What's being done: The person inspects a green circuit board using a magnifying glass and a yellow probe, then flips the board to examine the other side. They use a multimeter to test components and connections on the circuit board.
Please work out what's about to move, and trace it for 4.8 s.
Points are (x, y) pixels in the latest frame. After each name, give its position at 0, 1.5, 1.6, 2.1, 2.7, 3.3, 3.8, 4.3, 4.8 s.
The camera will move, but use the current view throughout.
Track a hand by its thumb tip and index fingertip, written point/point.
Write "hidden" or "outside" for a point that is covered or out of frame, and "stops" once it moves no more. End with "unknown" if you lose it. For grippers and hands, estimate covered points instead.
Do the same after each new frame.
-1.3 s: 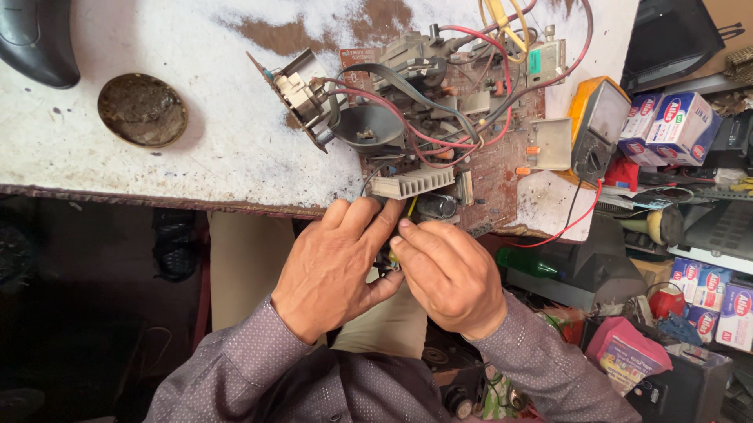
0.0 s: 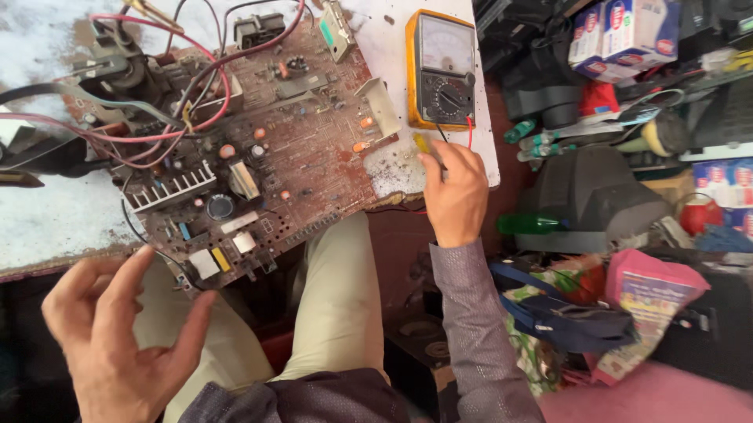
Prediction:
red multimeter probe: hidden (431, 333) (412, 310) (431, 362) (536, 157) (356, 176) (326, 184) (315, 200) (306, 204)
black multimeter probe: hidden (412, 328) (383, 327) (229, 352) (151, 296) (205, 250) (225, 261) (263, 294) (266, 291)
left hand: (198, 300)/(143, 255) (427, 371)/(411, 311) (393, 352)/(386, 327) (210, 343)/(182, 344) (163, 294)/(143, 257) (218, 252)/(201, 234) (237, 258)/(222, 229) (268, 264)/(246, 227) (269, 248)/(245, 218)
right hand: (429, 155)/(438, 145) (467, 288)/(449, 300) (449, 278)/(429, 289) (418, 326)/(410, 325) (577, 195)/(563, 176) (360, 202)/(362, 170) (344, 200)/(332, 177) (324, 214)/(307, 185) (310, 225)/(284, 184)

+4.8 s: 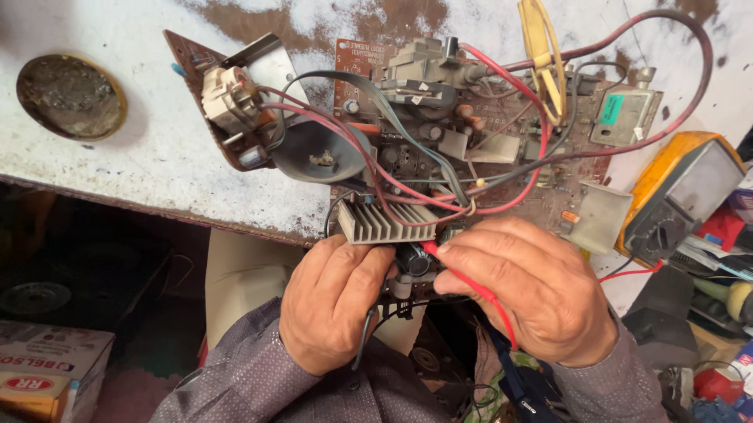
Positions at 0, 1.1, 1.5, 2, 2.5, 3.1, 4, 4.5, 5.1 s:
red multimeter probe: (456, 270) (453, 240) (444, 238) (437, 235) (430, 234) (431, 233) (394, 225) (405, 224) (393, 335)
black multimeter probe: (369, 317) (381, 316) (378, 306) (372, 305) (357, 296) (361, 288) (321, 229) (332, 229) (414, 378)
left hand: (386, 268)/(388, 239) (395, 270)/(400, 235) (388, 269)/(396, 234) (376, 269)/(392, 235) (369, 266)/(386, 232) (362, 269)/(383, 231) (316, 218)/(328, 208) (327, 233)/(345, 214) (399, 353)/(395, 342)
right hand: (442, 283)/(452, 245) (468, 260)/(466, 241) (460, 258)/(456, 241) (449, 254)/(450, 236) (433, 259)/(439, 236) (442, 255)/(441, 235) (389, 238)/(389, 212) (395, 249)/(408, 225) (417, 360)/(416, 338)

